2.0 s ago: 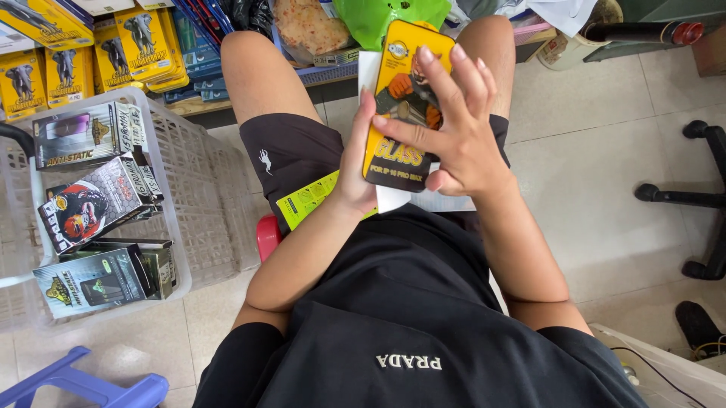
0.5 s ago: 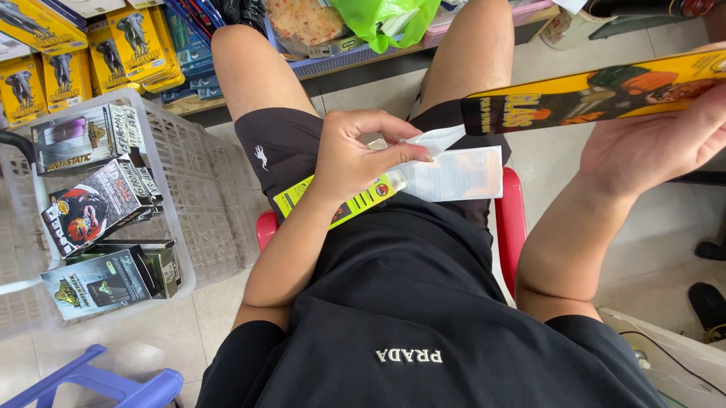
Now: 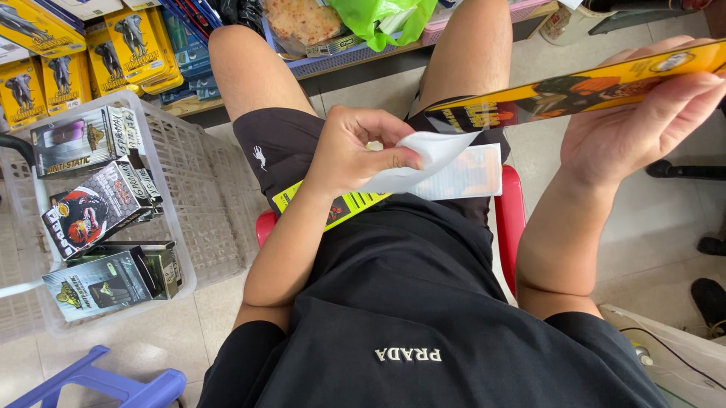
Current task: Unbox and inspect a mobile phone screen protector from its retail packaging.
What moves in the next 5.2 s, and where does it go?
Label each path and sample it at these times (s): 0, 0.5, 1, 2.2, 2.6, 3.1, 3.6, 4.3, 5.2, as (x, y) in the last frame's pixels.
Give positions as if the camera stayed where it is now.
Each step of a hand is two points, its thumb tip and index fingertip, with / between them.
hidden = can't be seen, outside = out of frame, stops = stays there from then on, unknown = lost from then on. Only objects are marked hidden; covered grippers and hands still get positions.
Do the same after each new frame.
yellow-green cardboard box: (340, 206) (340, 206) (340, 206) (340, 206) (348, 175) (361, 157) (358, 150) (363, 174) (302, 190)
yellow tiger-print screen protector: (579, 91) (570, 87) (543, 84) (393, 127) (472, 108) (485, 154) (472, 160) hidden hidden
translucent white sleeve: (417, 159) (413, 159) (423, 152) (391, 128) (470, 108) (485, 154) (472, 160) hidden hidden
yellow tiger-print screen protector: (459, 176) (459, 176) (459, 176) (459, 176) (459, 176) hidden hidden (449, 163) (433, 175)
translucent white sleeve: (459, 176) (459, 176) (459, 176) (459, 176) (459, 176) (459, 176) (459, 176) (449, 163) (432, 175)
left hand: (418, 161)/(415, 142) (414, 157)/(413, 138) (417, 149)/(415, 134) (387, 113)/(387, 97) (371, 203)/(362, 143) (378, 180)/(350, 123) (378, 170)/(359, 122) (378, 206)/(383, 122) (431, 223)/(479, 155)
right hand: (701, 93)/(684, 58) (687, 92)/(687, 41) (643, 54)/(661, 24) (405, 133)/(424, 91) (507, 109)/(520, 101) (526, 164)/(554, 153) (514, 169)/(534, 164) (486, 143)/(499, 113) (463, 167)/(486, 139)

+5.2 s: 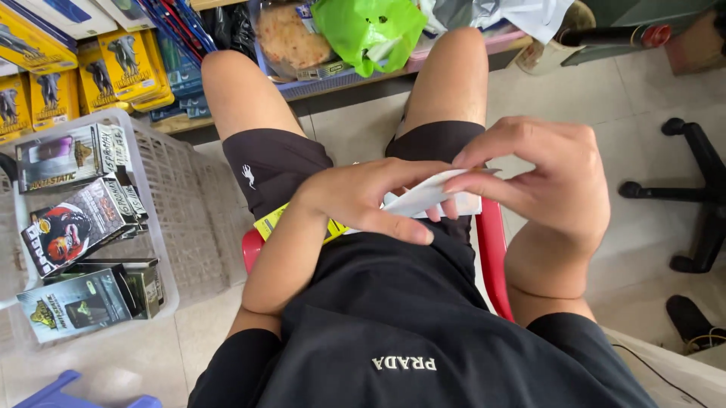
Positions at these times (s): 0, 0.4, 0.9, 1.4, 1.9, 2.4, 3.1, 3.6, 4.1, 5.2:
yellow tiger-print screen protector: (422, 195) (420, 190) (412, 196) (418, 192) (419, 190) (550, 115) (445, 178) (400, 146) (367, 123) (406, 131)
translucent white sleeve: (422, 195) (420, 189) (411, 195) (417, 192) (419, 190) (391, 167) (397, 193) (353, 165) (325, 142) (368, 160)
left hand: (421, 239)/(464, 177) (409, 220)/(442, 192) (406, 223)/(439, 199) (408, 223)/(446, 194) (414, 220)/(447, 190) (401, 201)/(407, 193) (399, 219)/(443, 189) (355, 186)/(425, 157) (310, 131)/(385, 108) (355, 142)/(412, 149)
right hand: (449, 188)/(470, 163) (454, 186)/(462, 171) (449, 174)/(449, 169) (467, 181)/(471, 171) (460, 169)/(460, 163) (667, 113)/(645, 97) (497, 110)/(544, 83) (473, 155)/(481, 96) (361, 261)/(324, 200) (441, 182)/(381, 123)

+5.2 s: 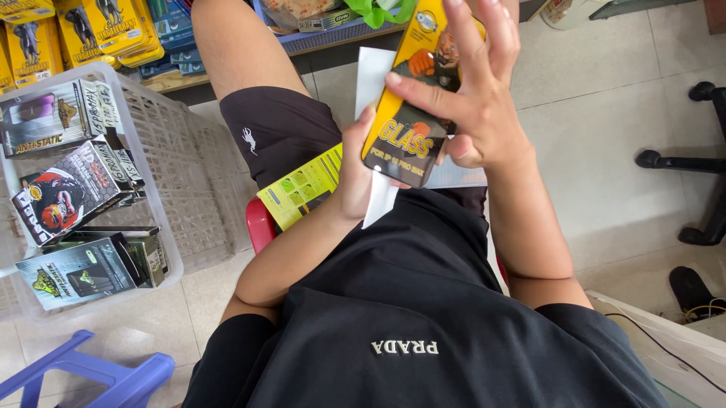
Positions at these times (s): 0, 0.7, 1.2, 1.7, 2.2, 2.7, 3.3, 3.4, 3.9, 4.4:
yellow-green cardboard box: (309, 187) (309, 187) (309, 187) (309, 187) (309, 187) (309, 187) (346, 171) (342, 169) (334, 161) (333, 166)
yellow tiger-print screen protector: (422, 91) (482, 137) (607, 85) (570, 85) (467, 91) (412, 126) (430, 134) (434, 136) (456, 154) (431, 172)
translucent white sleeve: (377, 125) (419, 170) (423, 138) (426, 153) (419, 130) (412, 126) (430, 134) (434, 136) (456, 154) (431, 172)
left hand: (362, 103)/(428, 112) (434, 153)/(455, 143) (412, 141)/(417, 126) (421, 148)/(425, 118) (418, 130)/(421, 116) (410, 133)/(409, 111) (365, 189)/(353, 121) (362, 185)/(347, 116) (357, 180)/(348, 117) (368, 193)/(371, 127)
right hand: (461, 152)/(392, 80) (503, 124)/(516, 65) (718, 98)/(714, 67) (646, 78)/(719, 27) (534, 81)/(567, 54) (427, 122)/(447, 79) (476, 131)/(492, 119) (482, 140)/(503, 131) (507, 165)/(535, 152) (473, 179)/(491, 159)

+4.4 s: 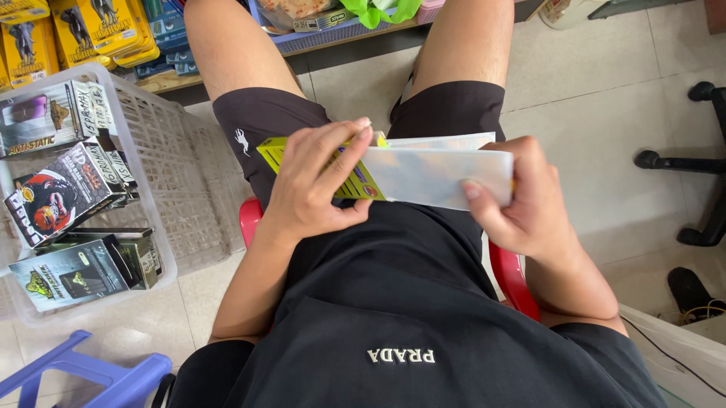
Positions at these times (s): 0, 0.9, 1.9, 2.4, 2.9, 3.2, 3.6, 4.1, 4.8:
yellow-green cardboard box: (329, 170) (339, 183) (302, 177) stops
yellow tiger-print screen protector: hidden (440, 153) (429, 155) (432, 150) (437, 151) (439, 152) (439, 154) (446, 136) (475, 133)
translucent white sleeve: (442, 142) (439, 152) (432, 157) (431, 155) (433, 156) (435, 157) (434, 159) (438, 144) (419, 138)
left hand: (365, 196)/(368, 131) (363, 201)/(357, 123) (430, 184)/(454, 182) (425, 185)/(467, 147) (425, 188)/(466, 147) (426, 187)/(452, 173) (424, 189)/(460, 161) (427, 179)/(465, 147) (412, 144)/(476, 139)
right hand: (471, 182)/(489, 163) (483, 147)/(497, 106) (492, 131)/(492, 117) (489, 121)/(493, 117) (483, 137)/(484, 128) (487, 135)/(488, 128) (479, 129)/(482, 122) (491, 101)/(503, 101) (558, 51)/(548, 58)

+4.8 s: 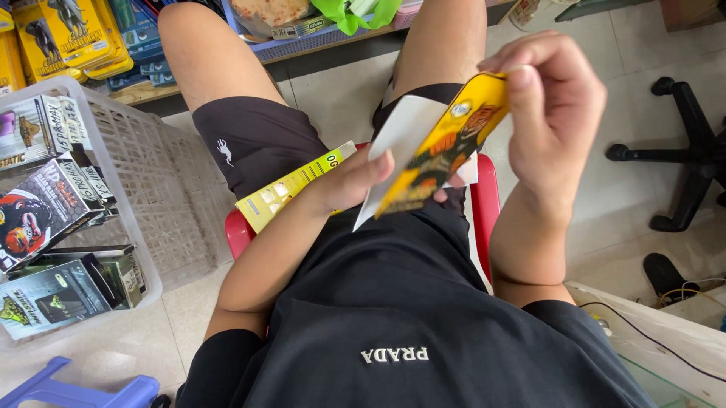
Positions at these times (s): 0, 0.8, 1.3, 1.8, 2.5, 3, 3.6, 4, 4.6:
yellow tiger-print screen protector: (448, 145) (384, 107) (379, 103) (377, 101) (388, 114) (405, 120) (449, 160) (550, 108) (548, 92)
translucent white sleeve: (397, 147) (336, 119) (335, 108) (336, 109) (355, 132) (360, 177) (380, 226) (406, 160) (384, 164)
left hand: (390, 155)/(452, 145) (329, 112)/(397, 115) (329, 103)/(401, 103) (331, 99)/(371, 105) (347, 104)/(393, 96) (359, 111)/(426, 117) (405, 175)/(449, 184) (403, 166)/(403, 158) (399, 161)/(399, 140)
right hand: (523, 61)/(514, 67) (392, 239)/(369, 178) (369, 269)/(333, 204) (375, 259)/(336, 183) (419, 208)/(361, 130) (453, 166)/(392, 81) (490, 146)/(487, 77) (573, 121)/(591, 83) (668, 94)/(651, 63)

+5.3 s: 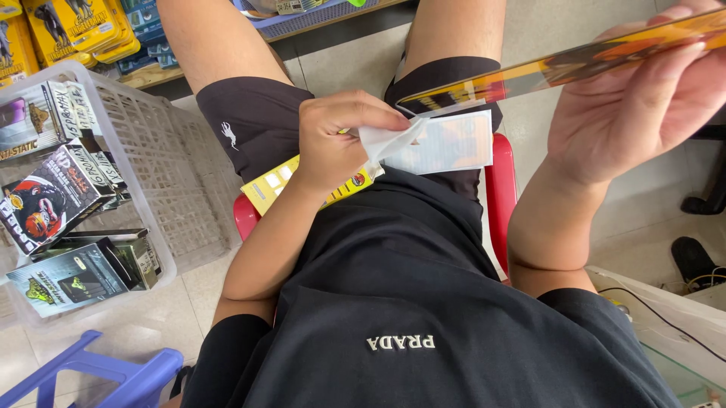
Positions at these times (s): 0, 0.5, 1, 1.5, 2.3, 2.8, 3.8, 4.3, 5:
yellow-green cardboard box: (301, 185) (301, 185) (301, 185) (301, 185) (327, 164) (338, 147) (329, 155) (352, 152) (316, 166)
yellow tiger-print screen protector: (567, 68) (544, 50) (500, 45) (394, 113) (487, 68) (425, 115) (437, 161) hidden hidden
translucent white sleeve: (388, 142) (398, 138) (406, 125) (394, 113) (487, 68) (425, 115) (437, 161) hidden hidden
screen protector in translucent sleeve: (448, 143) (448, 143) (448, 143) (448, 143) (448, 143) (448, 143) (448, 143) (439, 132) (451, 107)
left hand: (401, 132)/(403, 122) (409, 143)/(404, 127) (406, 127)/(403, 110) (396, 110)/(394, 94) (368, 195)/(354, 124) (366, 174)/(344, 104) (377, 177)/(358, 132) (374, 178)/(360, 110) (386, 167)/(374, 101)
right hand: (689, 59)/(694, 21) (626, 36)/outside (565, 33)/outside (405, 124)/(426, 80) (540, 61)/(567, 29) (477, 122)/(499, 118) (491, 168)/(515, 152) (472, 137)/(500, 92) (513, 98)/(535, 68)

